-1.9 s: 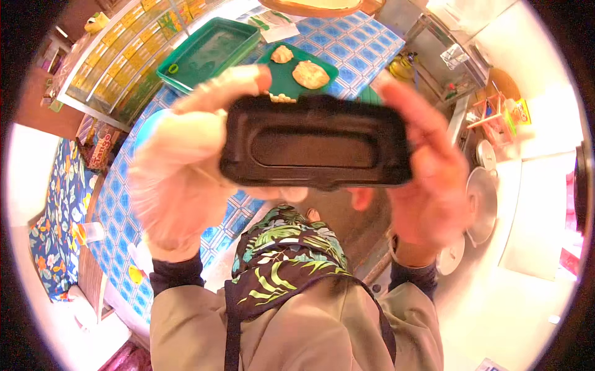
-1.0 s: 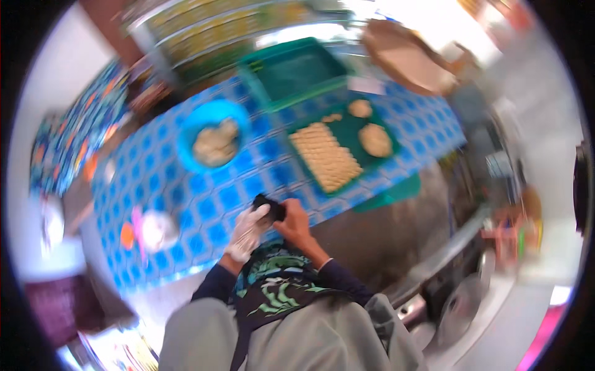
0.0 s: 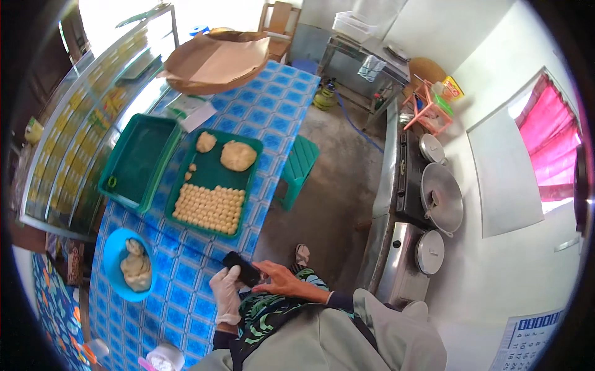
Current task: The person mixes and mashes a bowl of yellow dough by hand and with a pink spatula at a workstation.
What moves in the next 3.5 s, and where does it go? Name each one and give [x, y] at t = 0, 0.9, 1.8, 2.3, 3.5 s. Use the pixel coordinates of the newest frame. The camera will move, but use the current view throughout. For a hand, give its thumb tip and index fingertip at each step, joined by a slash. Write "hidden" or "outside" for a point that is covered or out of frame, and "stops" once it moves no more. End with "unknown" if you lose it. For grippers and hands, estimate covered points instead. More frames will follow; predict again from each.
black plastic case: [242, 269] [354, 120] [369, 48] [370, 51] [321, 175]
left hand: [237, 266]/[240, 267] [347, 112]/[347, 121] [345, 15]/[345, 17] [357, 23]/[355, 27] [372, 165]/[371, 168]
right hand: [257, 291]/[255, 265] [354, 129]/[357, 120] [368, 48]/[372, 49] [367, 49]/[374, 50] [328, 164]/[317, 168]

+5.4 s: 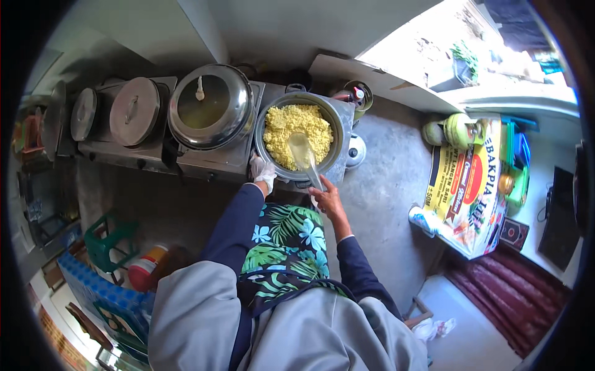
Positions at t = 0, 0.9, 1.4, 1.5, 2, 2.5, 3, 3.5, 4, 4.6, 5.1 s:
translucent plastic spatula: [304, 156] [312, 152] [291, 109] [288, 109] [287, 136] [320, 155] [307, 150] [292, 155] [303, 160] [288, 138] [279, 148]
left hand: [270, 160]/[261, 155] [278, 182]/[275, 186] [271, 171]/[266, 170] [273, 170]/[267, 169] [268, 162]/[260, 162] [337, 153]/[340, 156] [324, 153]/[327, 157] [313, 158]/[314, 163] [317, 158]/[323, 159] [304, 137]/[304, 141] [298, 145]/[303, 148]
right hand: [308, 187]/[318, 173] [343, 182]/[340, 157] [325, 103]/[309, 95] [312, 97]/[296, 93] [319, 152]/[308, 139] [345, 183]/[340, 168] [325, 161]/[324, 156] [312, 171]/[314, 167] [317, 176]/[318, 173] [299, 153]/[301, 149] [296, 161]/[293, 156]

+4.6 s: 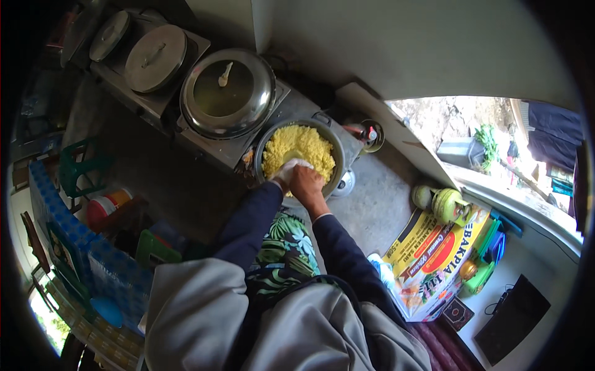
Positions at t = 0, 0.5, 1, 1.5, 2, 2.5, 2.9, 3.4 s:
translucent plastic spatula: [293, 157] [281, 163] [283, 180] [295, 187] [310, 177] [317, 164] [311, 142] [315, 153]
left hand: [308, 162]/[306, 166] [299, 167]/[302, 172] [306, 184]/[307, 186] [314, 194]/[314, 197] [335, 187]/[334, 190] [324, 175]/[320, 180] [336, 148]/[340, 156] [331, 167]/[331, 172]
right hand: [297, 177]/[300, 173] [291, 183]/[290, 177] [299, 203]/[298, 194] [307, 213]/[307, 207] [334, 208]/[331, 199] [319, 183]/[323, 179] [334, 162]/[332, 158] [328, 176]/[328, 172]

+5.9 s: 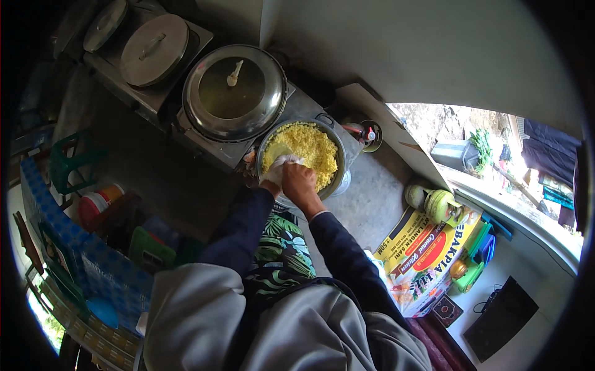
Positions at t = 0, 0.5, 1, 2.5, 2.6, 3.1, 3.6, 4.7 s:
translucent plastic spatula: [278, 153] [289, 174] [312, 182] [306, 180] [307, 181] [305, 177] [295, 188] [318, 163]
brown stained rag: [249, 159] [249, 159] [249, 159] [194, 167] [167, 152] [167, 138] [168, 121] [168, 121]
left hand: [302, 168]/[301, 167] [304, 176]/[307, 179] [331, 191]/[332, 193] [200, 174]/[196, 174] [170, 151]/[170, 148] [190, 97]/[197, 95] [220, 190]/[218, 196] [329, 174]/[328, 180]
right hand: [289, 176]/[290, 171] [299, 198]/[298, 191] [326, 213]/[323, 199] [310, 205]/[318, 182] [307, 203]/[315, 180] [307, 204]/[315, 184] [278, 213]/[298, 197] [323, 190]/[326, 178]

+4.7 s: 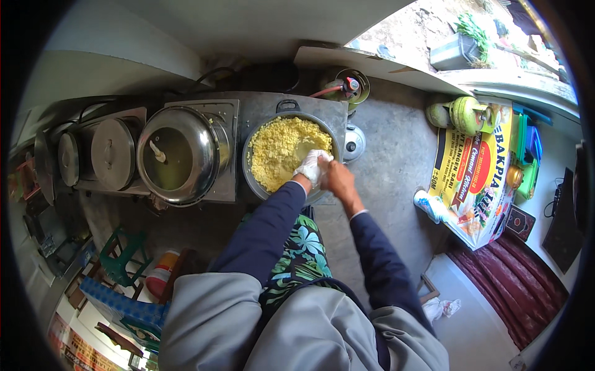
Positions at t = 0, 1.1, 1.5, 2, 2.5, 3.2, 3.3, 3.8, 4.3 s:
translucent plastic spatula: [308, 150] [290, 162] [280, 165] [291, 168] [284, 158] [257, 163] [284, 163] [281, 175] [298, 172]
left hand: [327, 153]/[328, 160] [299, 170]/[304, 171] [296, 181]/[305, 175] [295, 172]/[305, 176] [301, 159]/[309, 161] [294, 164]/[295, 168] [306, 165]/[307, 169] [307, 176]/[311, 182] [319, 179]/[321, 186]
right hand: [324, 175]/[322, 161] [268, 126]/[265, 121] [231, 117]/[217, 113] [282, 151]/[281, 148] [303, 191]/[306, 175] [288, 186]/[288, 181] [301, 191]/[301, 184] [301, 195]/[302, 192] [307, 197]/[310, 187]

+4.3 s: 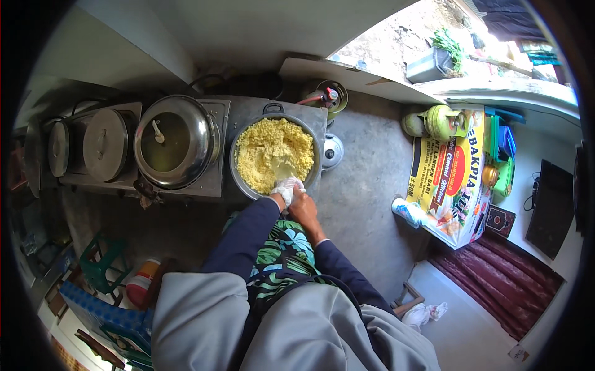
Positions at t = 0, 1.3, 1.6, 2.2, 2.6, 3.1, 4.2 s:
translucent plastic spatula: [284, 173] [300, 145] [303, 154] [290, 140] [291, 142] [282, 143] [259, 141]
left hand: [303, 182]/[305, 188] [315, 147]/[320, 153] [314, 162]/[315, 169] [304, 141]/[307, 146] [313, 147]/[314, 152] [307, 152]/[308, 155] [281, 142]/[285, 142]
right hand: [294, 194]/[296, 185] [311, 159]/[312, 158] [312, 177]/[314, 167] [304, 155]/[304, 151] [312, 160]/[310, 152] [303, 164]/[303, 152] [283, 164]/[277, 155]

